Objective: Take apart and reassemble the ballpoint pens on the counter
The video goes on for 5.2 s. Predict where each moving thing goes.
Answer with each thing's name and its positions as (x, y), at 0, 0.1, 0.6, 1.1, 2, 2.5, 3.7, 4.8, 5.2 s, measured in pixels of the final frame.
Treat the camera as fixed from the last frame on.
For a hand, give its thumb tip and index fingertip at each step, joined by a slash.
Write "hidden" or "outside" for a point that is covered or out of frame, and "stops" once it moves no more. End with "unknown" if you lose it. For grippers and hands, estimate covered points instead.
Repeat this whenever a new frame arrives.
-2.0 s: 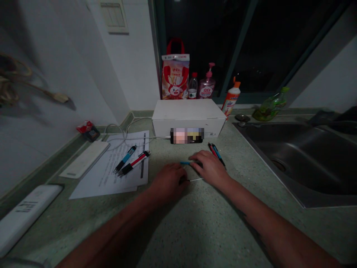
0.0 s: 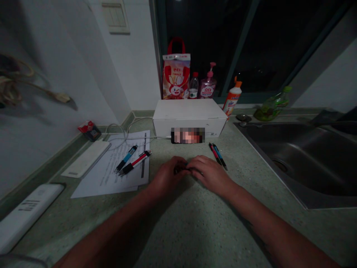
black pen grip section: (182, 169) (183, 167) (188, 163) (189, 163) (192, 164) (194, 170) (191, 166) stops
left hand: (186, 171)/(186, 163) (185, 170)/(186, 164) (181, 164)/(183, 165) (181, 165)/(183, 166) (182, 165)/(185, 166) (176, 164)/(180, 163) (181, 165)/(182, 166) stops
right hand: (191, 170)/(186, 170) (192, 166)/(188, 168) (195, 161)/(193, 165) (192, 164)/(190, 162) (190, 166)/(188, 162) (191, 174)/(189, 171) (192, 169)/(192, 167) (191, 165)/(190, 165) (191, 166)/(189, 162)

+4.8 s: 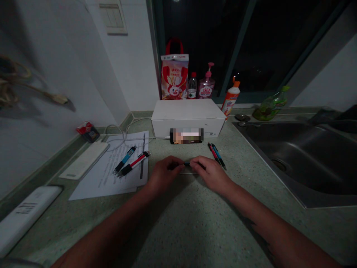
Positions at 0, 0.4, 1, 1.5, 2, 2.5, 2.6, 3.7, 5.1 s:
black pen grip section: (188, 164) (190, 165) (190, 165) (188, 166) (194, 184) stops
left hand: (182, 166)/(182, 166) (182, 165)/(182, 166) (181, 165)/(183, 165) (182, 168)/(184, 168) (183, 179)/(185, 180) (176, 168)/(177, 170) (176, 168)/(176, 170) (180, 170)/(181, 171) (181, 171)/(180, 167)
right hand: (190, 166)/(188, 165) (190, 167)/(188, 163) (190, 167)/(188, 163) (191, 166)/(189, 168) (196, 171)/(193, 172) (197, 173)/(195, 175) (197, 173)/(195, 175) (192, 169)/(192, 169) (192, 164)/(191, 163)

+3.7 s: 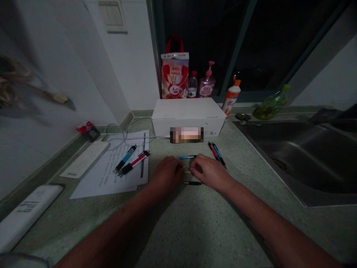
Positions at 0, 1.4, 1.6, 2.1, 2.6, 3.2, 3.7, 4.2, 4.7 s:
blue pen barrel: (187, 157) (192, 161) (195, 161) (196, 161) (197, 161) (197, 161) (191, 164) (194, 165) (195, 164)
thin pen refill: (187, 172) (187, 172) (191, 174) (181, 162) (181, 163) (180, 169) hidden hidden hidden
left hand: (181, 169)/(182, 170) (181, 170)/(181, 167) (179, 172)/(179, 174) (169, 162)/(169, 165) (167, 162)/(168, 165) (169, 169)/(169, 170) (187, 167)/(184, 166) stops
right hand: (193, 168)/(192, 168) (192, 163)/(191, 162) (195, 163)/(194, 162) (197, 163)/(195, 161) (198, 163)/(196, 162) (198, 162)/(195, 161) (192, 164)/(190, 163) (193, 165)/(191, 166) (194, 165)/(193, 166)

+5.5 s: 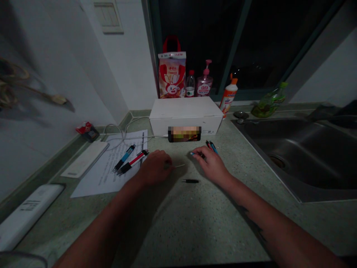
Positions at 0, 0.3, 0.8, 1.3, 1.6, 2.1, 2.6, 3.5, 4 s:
blue pen barrel: (196, 154) (198, 155) (194, 160) (193, 159) (190, 163) (195, 157) (193, 160) (195, 154) (194, 156)
black pen grip section: (191, 181) (191, 181) (191, 181) (191, 181) (191, 181) (191, 181) (191, 181) (183, 163) (174, 154)
thin pen refill: (178, 166) (179, 169) (182, 160) (181, 160) (184, 163) (184, 157) (184, 160) (185, 153) (184, 155)
left hand: (172, 166)/(171, 165) (169, 167)/(169, 169) (171, 159)/(171, 162) (171, 159)/(170, 162) (175, 163)/(175, 165) (173, 160)/(177, 160) (174, 161)/(179, 161) (180, 165)/(181, 165) (173, 155)/(176, 155)
right hand: (194, 155)/(192, 155) (195, 156)/(193, 155) (191, 161)/(190, 160) (191, 161)/(189, 161) (189, 165)/(186, 165) (193, 160)/(190, 159) (191, 162)/(189, 161) (195, 156)/(193, 155) (194, 157)/(192, 157)

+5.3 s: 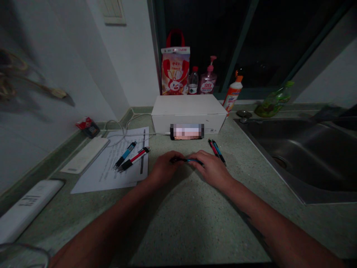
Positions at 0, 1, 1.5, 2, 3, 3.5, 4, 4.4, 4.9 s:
blue pen barrel: (193, 160) (193, 161) (193, 161) (192, 161) (196, 157) (196, 163) (197, 163) (197, 161) (226, 138)
black pen grip section: (181, 159) (182, 161) (183, 160) (184, 160) (189, 166) (194, 175) (195, 175) (195, 174) (230, 146)
left hand: (181, 162)/(184, 160) (181, 159)/(181, 162) (181, 159)/(182, 159) (181, 160)/(182, 159) (189, 171)/(186, 169) (197, 185)/(191, 183) (197, 185)/(193, 184) (196, 183)/(192, 181) (177, 160)/(179, 157)
right hand: (190, 162)/(187, 161) (190, 163)/(189, 162) (190, 163)/(189, 162) (190, 163)/(189, 163) (201, 146)/(203, 141) (197, 149)/(201, 147) (197, 149)/(201, 148) (195, 150)/(199, 144) (223, 142)/(221, 142)

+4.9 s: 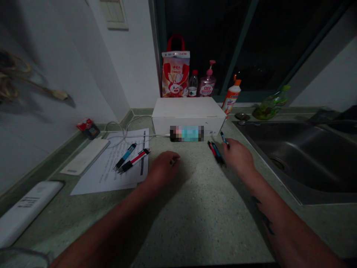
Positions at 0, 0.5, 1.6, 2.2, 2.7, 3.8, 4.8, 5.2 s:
blue pen barrel: (225, 140) (219, 151) stops
black pen grip section: (229, 148) hidden (224, 160) stops
black pen grip with refill: hidden hidden (183, 163) (183, 164) (183, 165) (182, 164) (174, 159) (174, 158)
left hand: (177, 161)/(179, 159) (143, 154)/(145, 155) (181, 163)/(185, 163) (183, 165)/(183, 167) (182, 163)/(182, 168) (183, 166)/(186, 165) (174, 161)/(176, 161) (173, 160)/(175, 161)
right hand: (222, 144)/(221, 143) (222, 150)/(222, 148) (192, 164)/(187, 164) (192, 165)/(188, 164) (192, 165)/(188, 165) (190, 165)/(188, 165) (191, 167)/(189, 167) (201, 166)/(191, 166)

